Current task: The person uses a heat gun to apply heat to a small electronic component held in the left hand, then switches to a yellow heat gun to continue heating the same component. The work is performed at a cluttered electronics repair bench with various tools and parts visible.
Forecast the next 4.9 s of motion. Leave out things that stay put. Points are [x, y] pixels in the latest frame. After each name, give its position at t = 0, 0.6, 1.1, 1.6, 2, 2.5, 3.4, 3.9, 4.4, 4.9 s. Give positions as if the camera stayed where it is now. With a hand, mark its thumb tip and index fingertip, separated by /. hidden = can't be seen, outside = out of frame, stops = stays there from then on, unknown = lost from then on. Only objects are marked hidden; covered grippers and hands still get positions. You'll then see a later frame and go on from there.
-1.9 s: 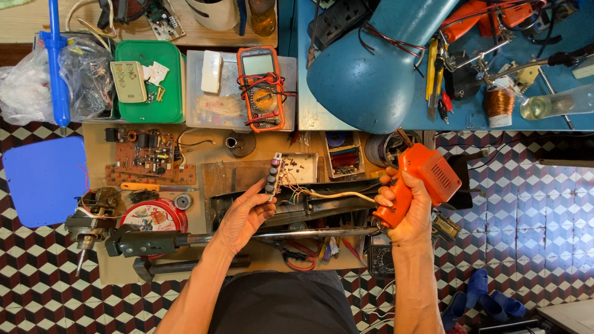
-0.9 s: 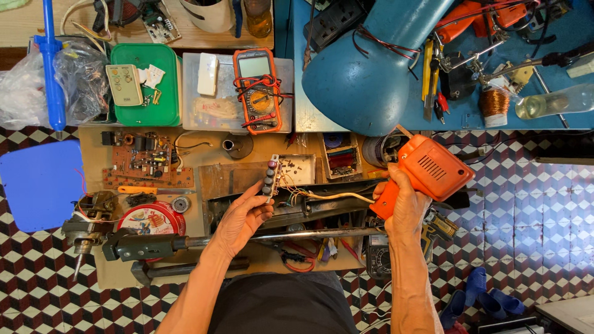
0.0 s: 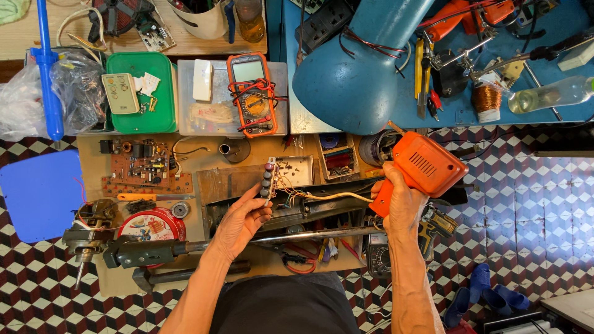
orange soldering gun: [420, 169] [412, 170] [410, 170] [410, 170] [410, 173] [408, 173] [415, 176] [425, 187] [430, 201] [425, 214]
push-button switch assembly with wires: [268, 180] [267, 179] [268, 179] [269, 179] [268, 179] [268, 179] [268, 179] [268, 176] [270, 172] [261, 161]
left hand: [259, 200]/[262, 185] [260, 199]/[263, 184] [259, 199]/[263, 184] [260, 199]/[265, 184] [260, 199]/[264, 184] [261, 199]/[264, 184] [260, 199]/[264, 183] [260, 197]/[263, 180] [262, 192]/[262, 175] [259, 181]/[259, 166]
right hand: [387, 166]/[389, 163] [380, 170]/[381, 167] [379, 168]/[382, 166] [378, 169]/[378, 168] [378, 172]/[379, 171] [376, 173]/[375, 171] [381, 173]/[382, 170] [401, 184]/[390, 180] [409, 197]/[397, 191] [401, 213]/[397, 205]

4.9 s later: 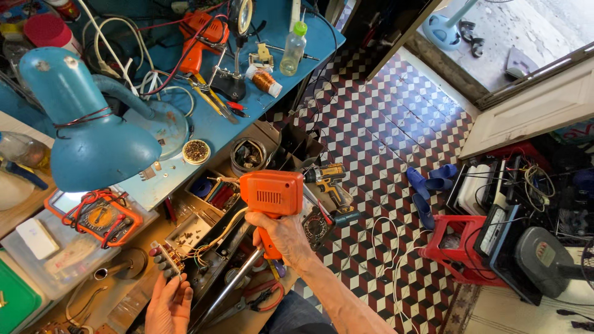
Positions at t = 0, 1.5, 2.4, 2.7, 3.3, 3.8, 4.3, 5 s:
orange soldering gun: [271, 200] [254, 181] [254, 180] [254, 179] [257, 181] [258, 181] [257, 190] [267, 188]
push-button switch assembly with wires: [166, 263] [178, 266] [178, 266] [178, 266] [177, 265] [175, 261] [170, 256] [185, 250]
left hand: [175, 279]/[170, 268] [184, 287]/[178, 277] [183, 287]/[178, 274] [184, 287]/[179, 274] [183, 286]/[178, 274] [183, 282]/[175, 272] [181, 278]/[169, 266] [189, 273]/[180, 258]
right hand: [250, 215]/[251, 211] [230, 195]/[234, 190] [230, 195]/[235, 189] [231, 194]/[235, 189] [234, 196]/[237, 193] [237, 195]/[240, 189] [238, 203]/[240, 202] [242, 200]/[243, 199]

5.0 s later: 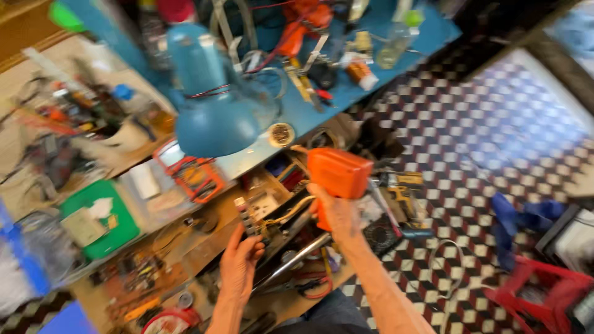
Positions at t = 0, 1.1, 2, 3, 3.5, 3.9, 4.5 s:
orange soldering gun: [336, 179] [326, 170] [316, 166] [318, 179] [318, 212] [318, 219] [312, 231]
push-button switch assembly with wires: [247, 219] [246, 224] [230, 226] [226, 218] [233, 221] [232, 225] [237, 226]
left hand: [247, 240]/[241, 225] [249, 244]/[242, 229] [237, 246]/[229, 232] [233, 237]/[223, 226] [236, 238]/[235, 228] [234, 244]/[235, 229] [236, 244]/[239, 229]
right hand: [310, 186]/[310, 185] [302, 179]/[306, 176] [297, 176]/[299, 175] [299, 192]/[301, 190] [297, 225]/[299, 219] [298, 233]/[296, 230] [293, 253]/[294, 242]

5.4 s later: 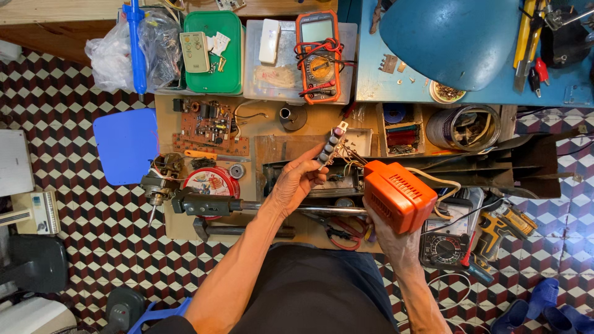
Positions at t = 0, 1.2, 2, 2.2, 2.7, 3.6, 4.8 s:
right hand: [370, 212]/[367, 198] [368, 210]/[369, 194] [365, 205]/[374, 187] [365, 206]/[378, 184] [365, 205]/[381, 182] [364, 208]/[370, 187] [363, 204]/[374, 187]

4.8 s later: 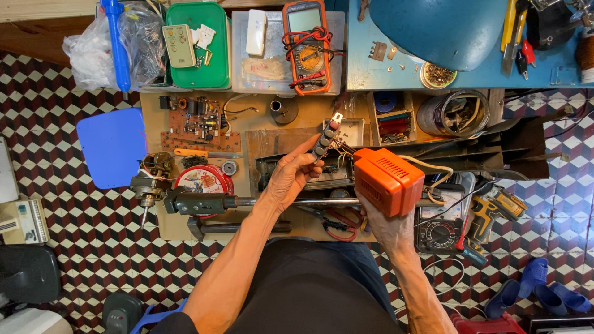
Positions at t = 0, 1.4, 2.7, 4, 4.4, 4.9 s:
orange soldering gun: [387, 182] [542, 233] outside outside outside outside
push-button switch assembly with wires: [327, 136] [320, 138] [316, 139] [283, 152] [279, 142] [272, 156]
left hand: [310, 156]/[317, 138] [310, 161]/[312, 142] [314, 166]/[304, 142] [292, 161]/[280, 146] [290, 154]/[277, 140] [285, 159]/[270, 145]
right hand: [358, 194]/[367, 176] [484, 205]/[521, 193] [578, 230]/[553, 214] outside outside outside

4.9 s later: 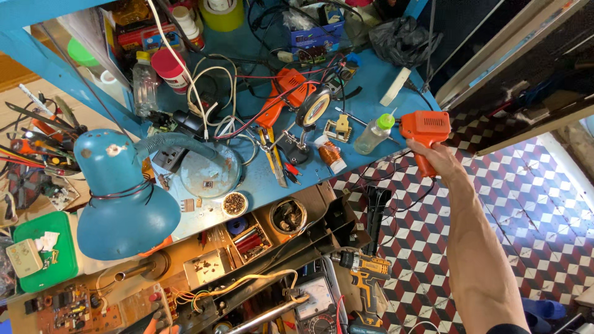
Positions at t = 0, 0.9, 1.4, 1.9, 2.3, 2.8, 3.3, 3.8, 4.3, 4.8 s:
orange soldering gun: [424, 134] hidden hidden hidden hidden hidden hidden [299, 245] stops
push-button switch assembly with wires: [160, 308] [162, 305] [167, 308] [169, 302] [155, 303] [157, 309] [163, 308] [169, 301] [147, 320] [143, 320]
yellow utility knife: [273, 155] [273, 155] [273, 155] [273, 155] [273, 155] [273, 155] [273, 155] [273, 155] [273, 155] [265, 139]
left hand: [169, 307]/[160, 296] [162, 327]/[167, 304] [154, 330]/[168, 304] [170, 317]/[173, 305] [155, 318]/[165, 309] [149, 314]/[166, 306] [157, 309]/[169, 301] [166, 305]/[178, 291] [145, 325]/[160, 312] [143, 324]/[153, 310]
right hand: [411, 143]/[417, 153] [175, 325]/[183, 324] [165, 331]/[177, 319] [169, 332]/[180, 320] outside outside outside [303, 322]/[303, 320] [271, 219]/[278, 215] [269, 161]/[279, 151]

